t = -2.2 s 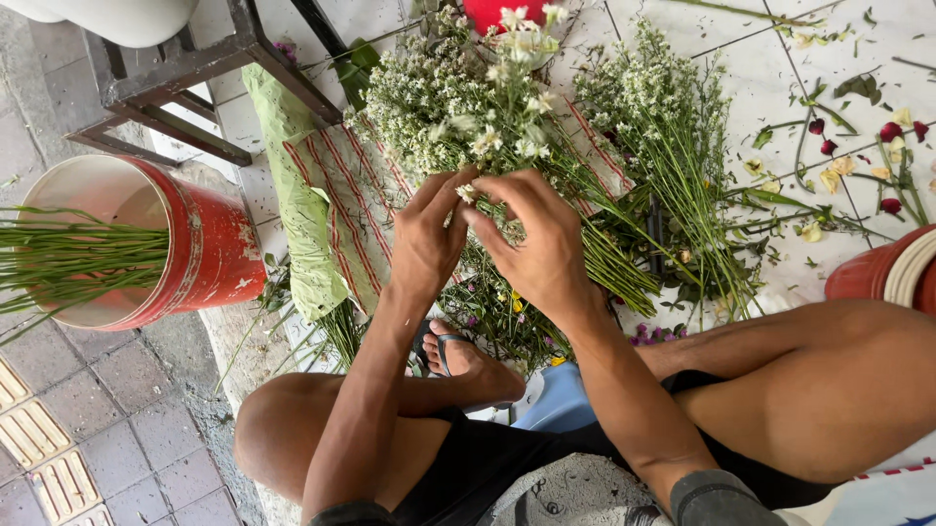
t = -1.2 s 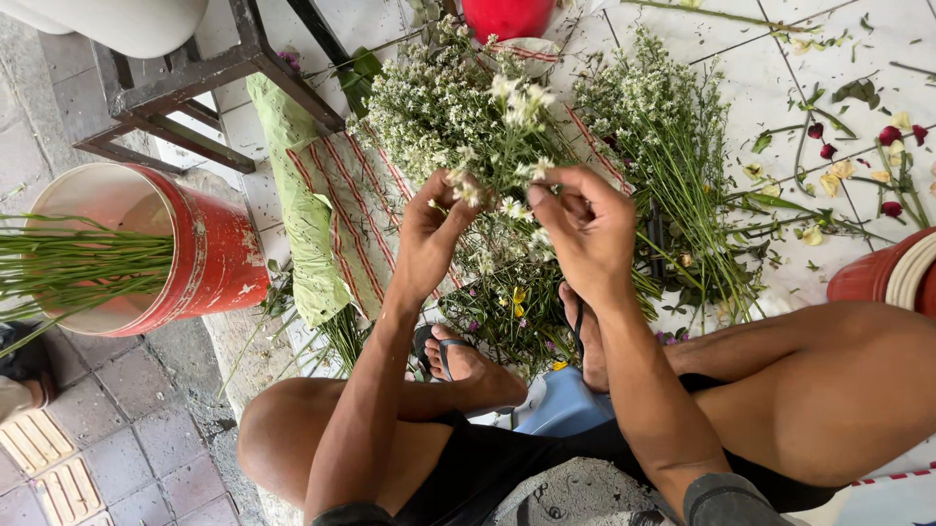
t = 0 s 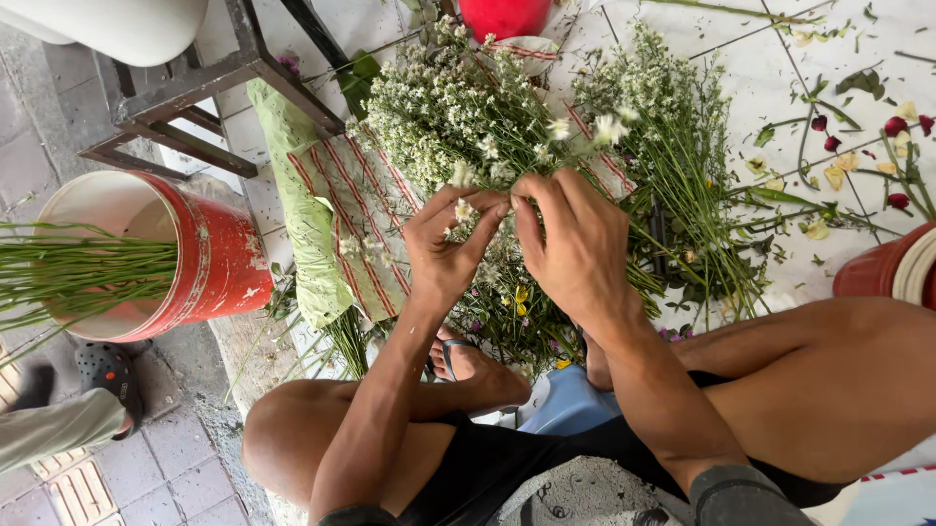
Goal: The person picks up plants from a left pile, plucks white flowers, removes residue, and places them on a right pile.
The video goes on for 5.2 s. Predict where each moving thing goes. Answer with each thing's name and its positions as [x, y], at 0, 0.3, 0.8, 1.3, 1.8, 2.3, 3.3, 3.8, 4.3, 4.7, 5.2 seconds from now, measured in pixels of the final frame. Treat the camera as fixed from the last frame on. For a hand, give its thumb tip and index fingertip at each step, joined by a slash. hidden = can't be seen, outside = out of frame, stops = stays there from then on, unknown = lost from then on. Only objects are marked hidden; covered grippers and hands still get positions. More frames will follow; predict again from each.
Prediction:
white flower sprig: [505, 190] [516, 191] [508, 183] [460, 149] [497, 170] [499, 174] [499, 178] [500, 181] [506, 183] [500, 182] [513, 186]
left hand: [505, 207]/[506, 200] [513, 204]/[514, 197] [478, 190]/[481, 179] [474, 213]/[473, 179] [476, 207]/[476, 185] [476, 195]/[477, 188] [477, 194]/[472, 189] [477, 193]/[470, 188] [486, 197]/[480, 194] [495, 203]/[489, 197] [486, 199]/[483, 195]
right hand: [522, 201]/[517, 190] [547, 201]/[535, 193] [555, 197]/[541, 186] [488, 195]/[480, 176] [526, 193]/[522, 177] [524, 155]/[527, 151] [540, 180]/[542, 177] [531, 198]/[532, 184] [649, 99]/[604, 129] [521, 177]/[522, 174] [570, 195]/[579, 177]

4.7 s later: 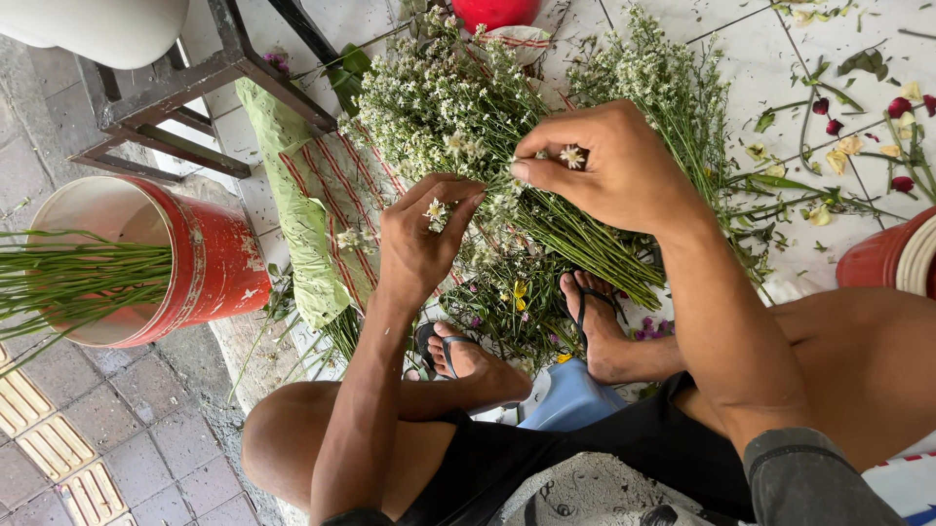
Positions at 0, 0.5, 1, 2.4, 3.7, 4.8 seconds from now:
white flower sprig: [490, 178] [504, 182] [495, 181] [669, 135] hidden hidden
left hand: [486, 200]/[480, 194] [477, 196]/[474, 192] [487, 195]/[481, 191] [315, 149]/[295, 122] [377, 152]/[363, 147] [353, 149]/[377, 162]
right hand: [511, 173]/[513, 170] [562, 190]/[572, 171] [578, 180]/[570, 170] [674, 209]/[679, 194] [525, 222]/[516, 227] [541, 266]/[516, 249]

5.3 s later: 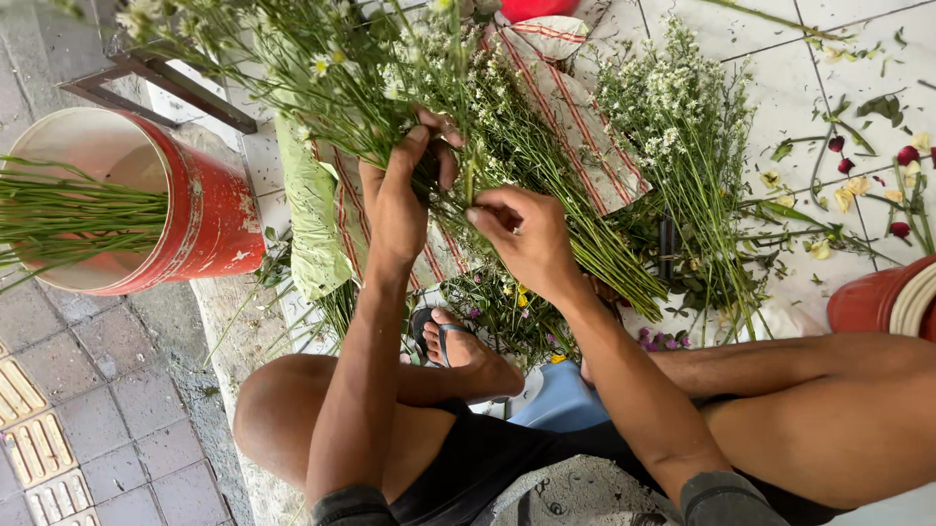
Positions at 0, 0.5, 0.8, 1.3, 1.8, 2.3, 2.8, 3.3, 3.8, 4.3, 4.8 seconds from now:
bunch of long-stemmed white flowers: [344, 99] [319, 94] [324, 88] [256, 96] [252, 96] [220, 120] [228, 112] [234, 109] [303, 96] [281, 102] [301, 107]
left hand: [419, 131]/[438, 128] [380, 116]/[407, 115] [385, 119]/[411, 115] [316, 108]/[341, 98] [306, 102]/[323, 96] [291, 111]/[299, 103] [290, 109]/[305, 105] [290, 107]/[317, 100] [337, 98]/[365, 112] [330, 103]/[357, 103] [352, 104]/[379, 108]
right hand: [470, 218]/[473, 207] [519, 262]/[522, 255] [481, 227]/[475, 216] [503, 266]/[496, 235] [503, 250]/[498, 242] [497, 219]/[495, 213] [471, 214]/[486, 209] [503, 206]/[487, 194] [499, 263]/[490, 247] [500, 233]/[499, 214] [494, 220]/[498, 218]

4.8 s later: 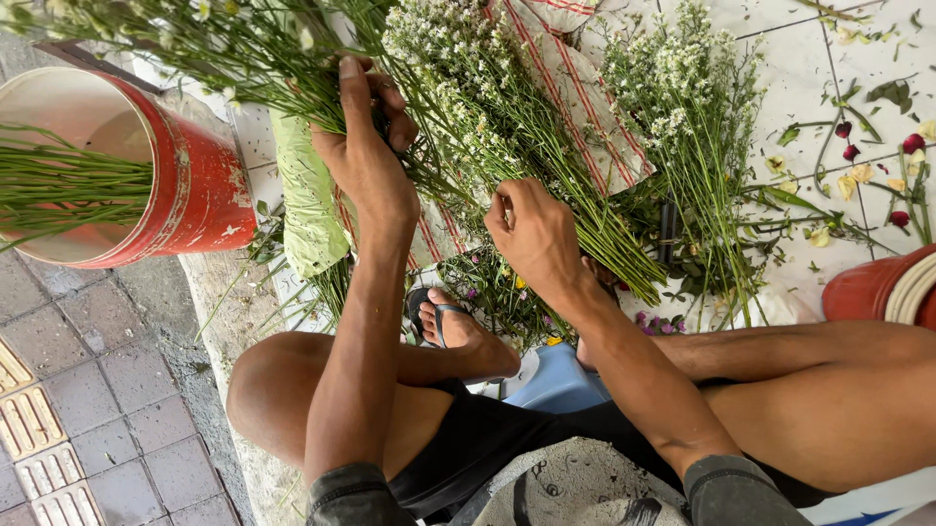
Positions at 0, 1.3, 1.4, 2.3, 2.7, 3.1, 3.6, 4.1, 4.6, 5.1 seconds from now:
bunch of long-stemmed white flowers: [292, 73] [280, 72] [277, 70] [274, 64] [285, 66] [295, 60] [338, 68] [348, 64] [354, 58] [372, 60]
left hand: [349, 69]/[378, 74] [328, 72]/[358, 70] [323, 62]/[352, 85] [337, 67]/[349, 78] [340, 65]/[369, 73] [345, 68]/[372, 82] [385, 92]/[416, 90] [414, 70]/[442, 109] [460, 107]/[454, 83] [477, 90]/[471, 84]
right hand: [495, 198]/[499, 196] [522, 204]/[516, 197] [513, 212]/[518, 198] [493, 220]/[488, 182] [507, 205]/[510, 195] [512, 194]/[511, 196] [489, 194]/[485, 189] [492, 209]/[502, 196] [517, 184]/[517, 177] [508, 196]/[512, 186]

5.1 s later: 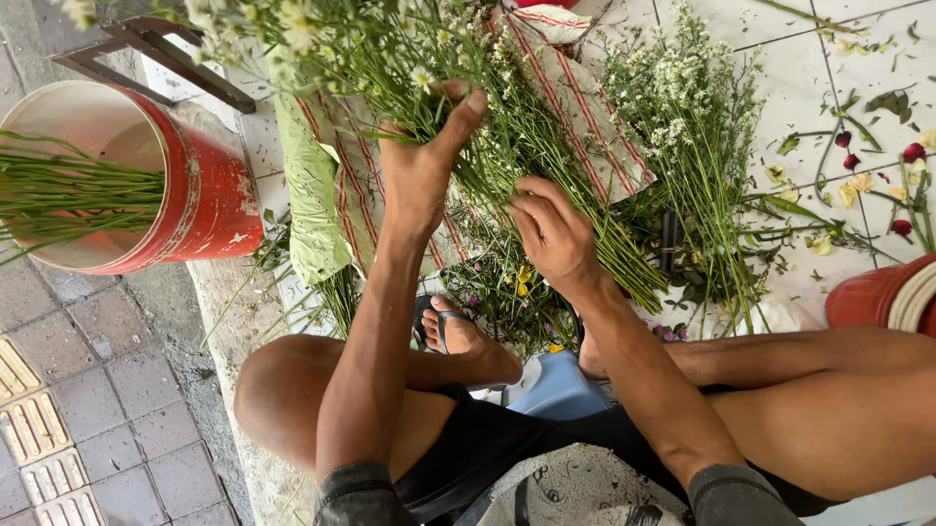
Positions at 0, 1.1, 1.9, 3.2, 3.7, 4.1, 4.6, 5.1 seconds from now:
bunch of long-stemmed white flowers: [380, 76] [390, 81] [356, 80] [428, 56] [371, 69] [345, 62] [315, 90] [310, 97]
left hand: [481, 105]/[475, 99] [464, 96]/[462, 122] [434, 85]/[441, 91] [524, 198]/[492, 160] [501, 90]/[468, 88] [448, 89]/[452, 92] [419, 103]/[424, 111] [401, 109]/[403, 102]
right hand: [510, 207]/[514, 197] [523, 219]/[524, 204] [510, 217]/[513, 200] [571, 178]/[567, 180] [518, 195]/[522, 171] [490, 180]/[485, 173] [515, 204]/[505, 186] [511, 210]/[505, 192]

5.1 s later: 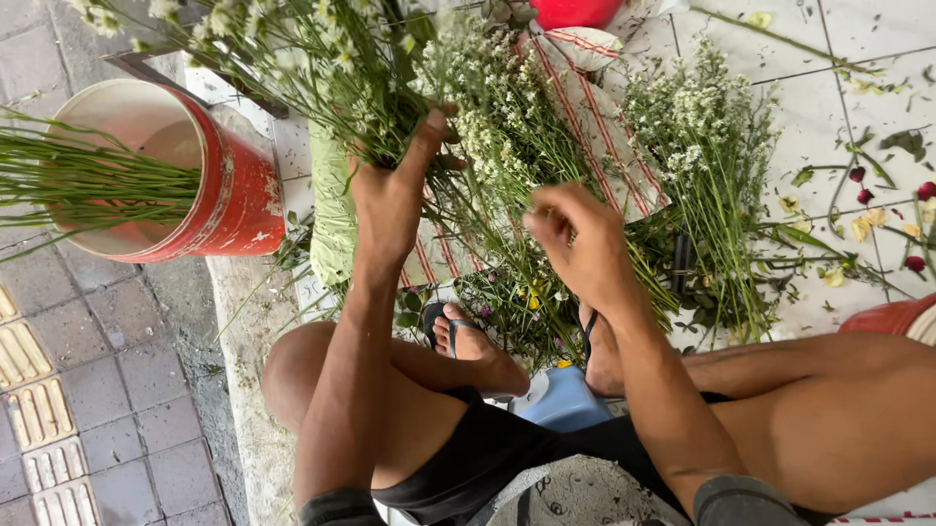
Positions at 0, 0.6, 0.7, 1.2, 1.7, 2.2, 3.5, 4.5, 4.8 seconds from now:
bunch of long-stemmed white flowers: [358, 102] [404, 98] [388, 97] [369, 89] [314, 83] [309, 86] [372, 96] [414, 98] [438, 101]
left hand: [442, 118]/[442, 111] [479, 127]/[475, 164] [472, 120]/[470, 156] [457, 127]/[463, 150] [416, 114]/[422, 131] [405, 104]/[400, 114] [464, 128]/[448, 124] [496, 134]/[449, 109] [515, 143]/[483, 133]
right hand: [533, 219]/[528, 202] [506, 235]/[499, 233] [511, 250]/[506, 254] [510, 230]/[503, 213] [500, 249]/[496, 246] [493, 274]/[501, 239] [550, 199]/[561, 179] [498, 264]/[493, 262] [507, 214]/[508, 196]

